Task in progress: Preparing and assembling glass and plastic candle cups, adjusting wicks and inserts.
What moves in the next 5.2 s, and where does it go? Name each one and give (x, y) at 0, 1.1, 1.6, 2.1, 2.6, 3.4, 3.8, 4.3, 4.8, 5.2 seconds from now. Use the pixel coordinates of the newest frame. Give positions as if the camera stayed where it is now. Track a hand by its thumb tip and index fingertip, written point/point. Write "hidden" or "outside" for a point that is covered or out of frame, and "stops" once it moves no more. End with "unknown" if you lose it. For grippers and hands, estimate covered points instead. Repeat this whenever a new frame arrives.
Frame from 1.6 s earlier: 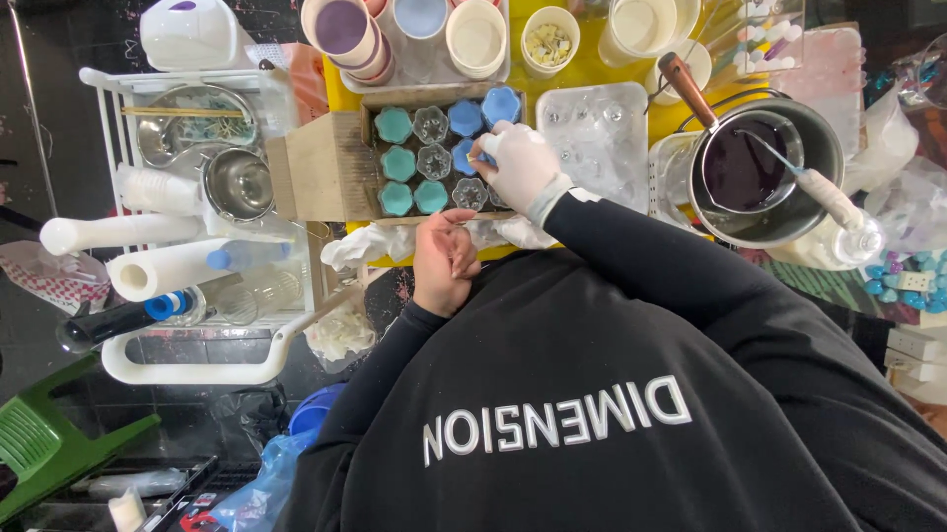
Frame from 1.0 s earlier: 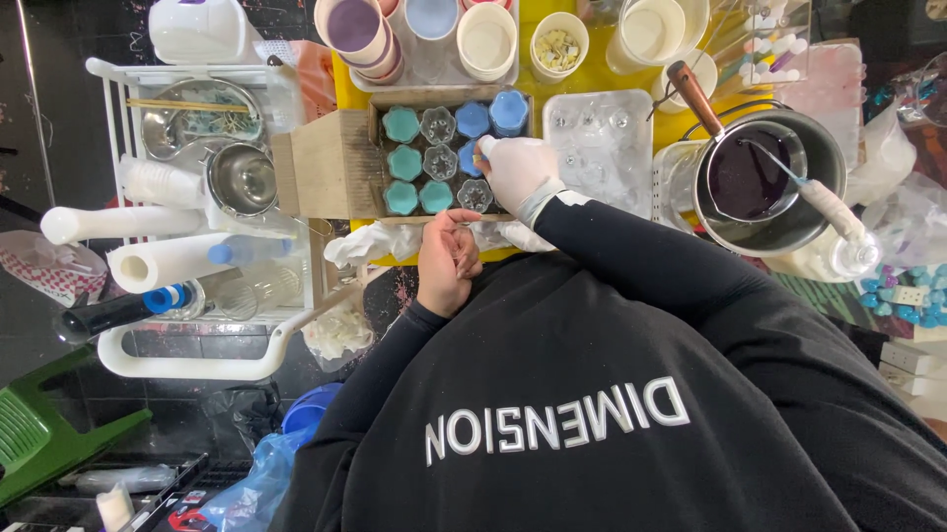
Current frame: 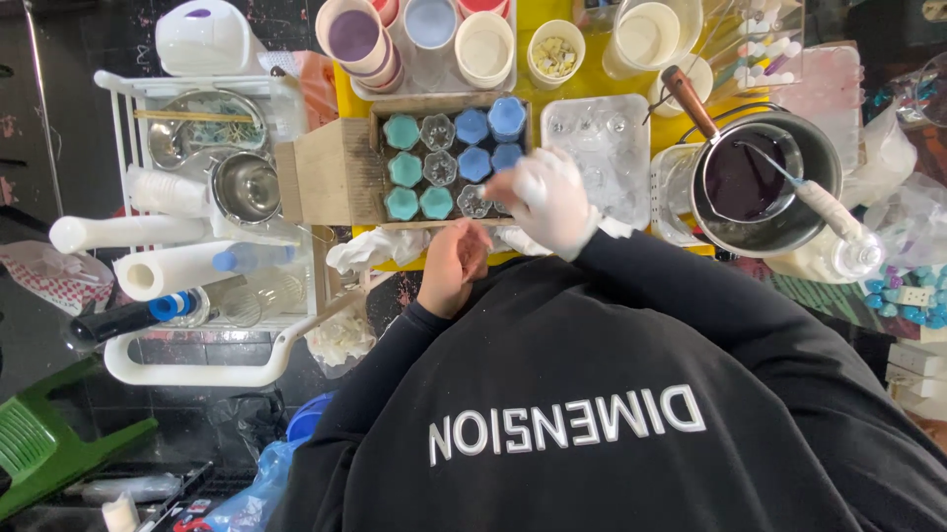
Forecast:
small clear glass candle cup: hidden hidden hidden hidden hidden hidden (582, 201) (590, 218) (605, 218) (606, 214)
left hand: (461, 223)/(485, 245) (586, 234)/(589, 242) (588, 234)/(589, 236) (590, 230)/(595, 235) (587, 223)/(593, 230) (557, 173)/(606, 205) (565, 172)/(605, 196) (580, 184)/(618, 214) (592, 191)/(632, 225) (594, 191)/(632, 221)
right hand: (495, 193)/(492, 190) (604, 260)/(632, 244) (604, 253)/(628, 240) (605, 250)/(625, 234) (610, 236)/(618, 228) (630, 213)/(640, 211) (618, 234)/(616, 239) (641, 226)/(655, 214) (641, 243)/(640, 229) (634, 240)/(627, 225)

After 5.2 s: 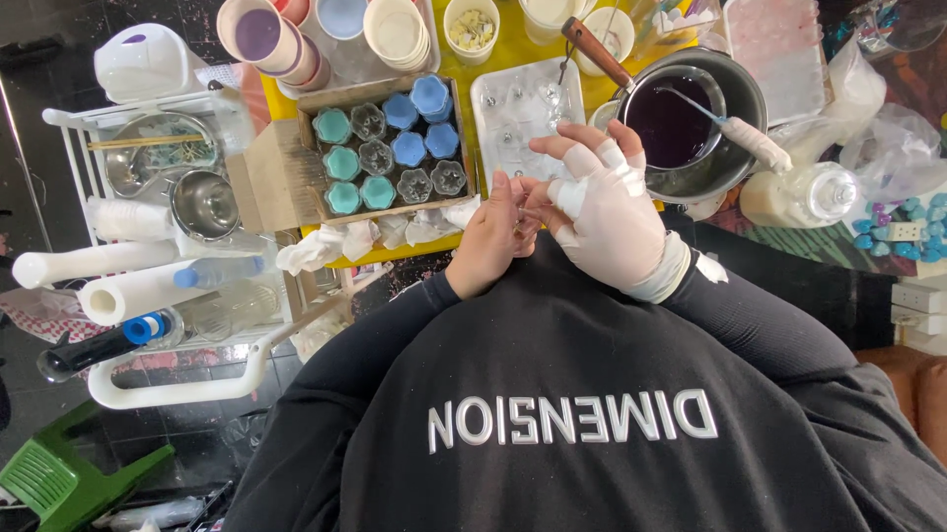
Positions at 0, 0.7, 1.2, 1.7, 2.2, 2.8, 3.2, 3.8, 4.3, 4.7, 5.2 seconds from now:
small clear glass candle cup: (519, 194) (520, 196) (520, 195) (515, 199) (520, 194) (520, 193) (519, 192) (505, 192) (437, 205) (434, 215) (442, 210)
left hand: (499, 172)/(549, 197) (501, 176)/(551, 195) (496, 176)/(546, 199) (490, 171)/(538, 187) (503, 173)/(544, 184) (502, 177)/(545, 185) (500, 175)/(542, 183) (470, 169)/(525, 176) (424, 180)/(449, 195) (422, 188)/(445, 205) (425, 186)/(452, 203)
right hand: (536, 216)/(525, 202) (538, 210)/(534, 205) (536, 214)/(534, 196) (545, 202)/(551, 195) (529, 209)/(532, 198) (527, 212)/(529, 199) (529, 209)/(530, 200) (522, 229)/(519, 215) (535, 187)/(530, 185) (525, 176)/(524, 179) (531, 168)/(524, 170)

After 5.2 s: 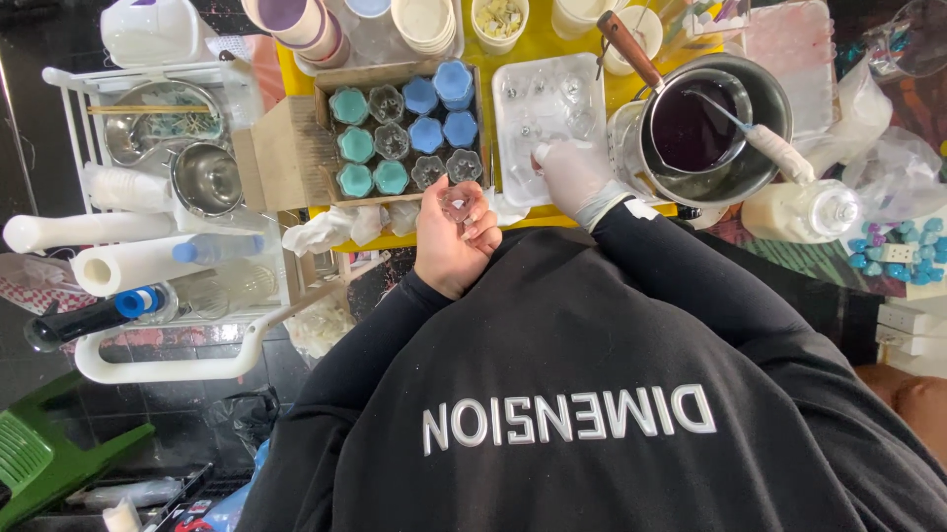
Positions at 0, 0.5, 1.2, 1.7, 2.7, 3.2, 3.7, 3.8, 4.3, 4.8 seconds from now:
small clear glass candle cup: (459, 202) (492, 215) (523, 241) hidden hidden hidden hidden hidden (513, 223) (511, 220)
candle wick with metal tab: hidden (535, 191) (545, 210) (531, 214) (532, 215) (538, 209) (542, 207) (539, 205) (518, 215) (514, 211)
small yellow wick stickers: hidden (487, 225) hidden hidden (541, 230) hidden hidden hidden hidden hidden
left hand: (444, 176)/(470, 196) (487, 186)/(505, 198) (536, 205)/(543, 220) (525, 208)/(529, 214) (526, 210)/(526, 219) (529, 205)/(526, 217) (537, 206)/(526, 209) (530, 200)/(524, 207) (492, 172)/(523, 168) (477, 176)/(522, 169)
right hand: (548, 167)/(541, 168) (551, 198)/(558, 179) (565, 225)/(563, 211) (543, 229)/(533, 206) (548, 224)/(549, 210) (553, 219)/(553, 205) (552, 220)/(555, 207) (555, 218)/(557, 202) (537, 231)/(537, 215) (529, 229)/(531, 210)

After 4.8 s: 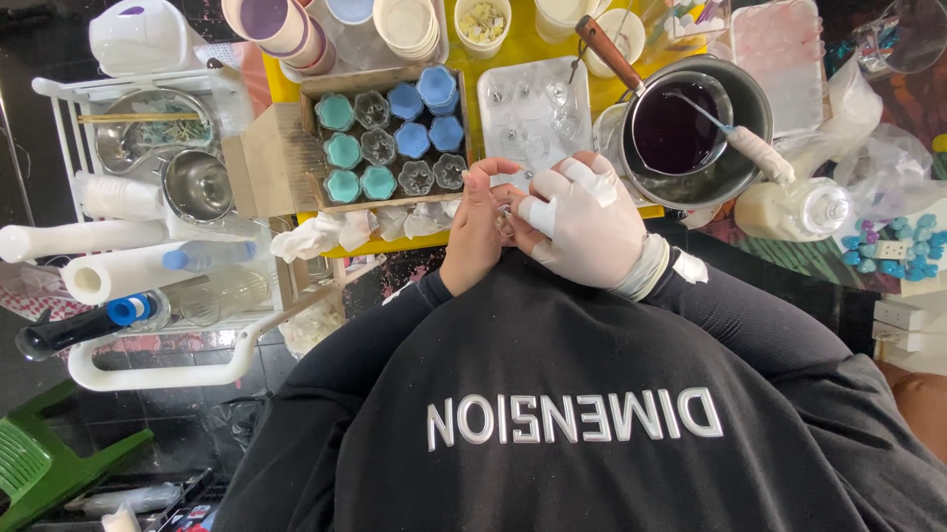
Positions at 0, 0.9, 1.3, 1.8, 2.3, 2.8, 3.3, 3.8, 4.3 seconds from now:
left hand: (468, 176)/(512, 168) (474, 176)/(509, 163) (476, 179)/(508, 166) (468, 171)/(505, 160) (461, 171)/(507, 159) (470, 172)/(509, 163) (473, 172)/(505, 165) (475, 153)/(536, 175) (471, 142)/(564, 192)
right hand: (520, 227)/(521, 208) (519, 218)/(514, 200) (520, 216)/(518, 203) (512, 227)/(517, 200) (519, 219)/(516, 206) (511, 219)/(511, 209) (508, 219)/(510, 207) (504, 250)/(511, 202) (520, 258)/(505, 203)

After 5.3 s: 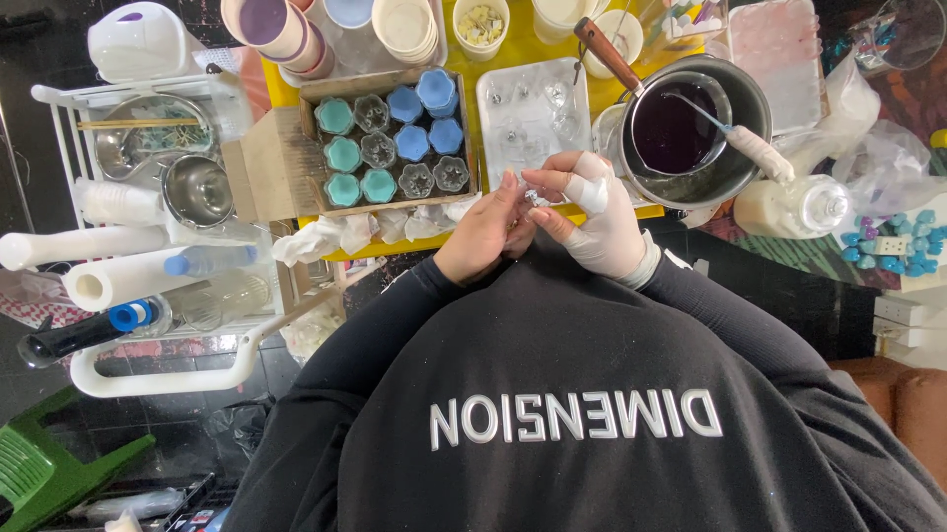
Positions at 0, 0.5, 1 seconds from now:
small clear glass candle cup: (533, 199) (529, 197) (555, 217)
candle wick with metal tab: (533, 197) (528, 189) (553, 218)
left hand: (505, 170)/(550, 205) (505, 177)/(519, 229) (518, 186)/(514, 173)
right hand: (529, 217)/(529, 178) (524, 248)/(532, 166) (549, 243)/(546, 186)

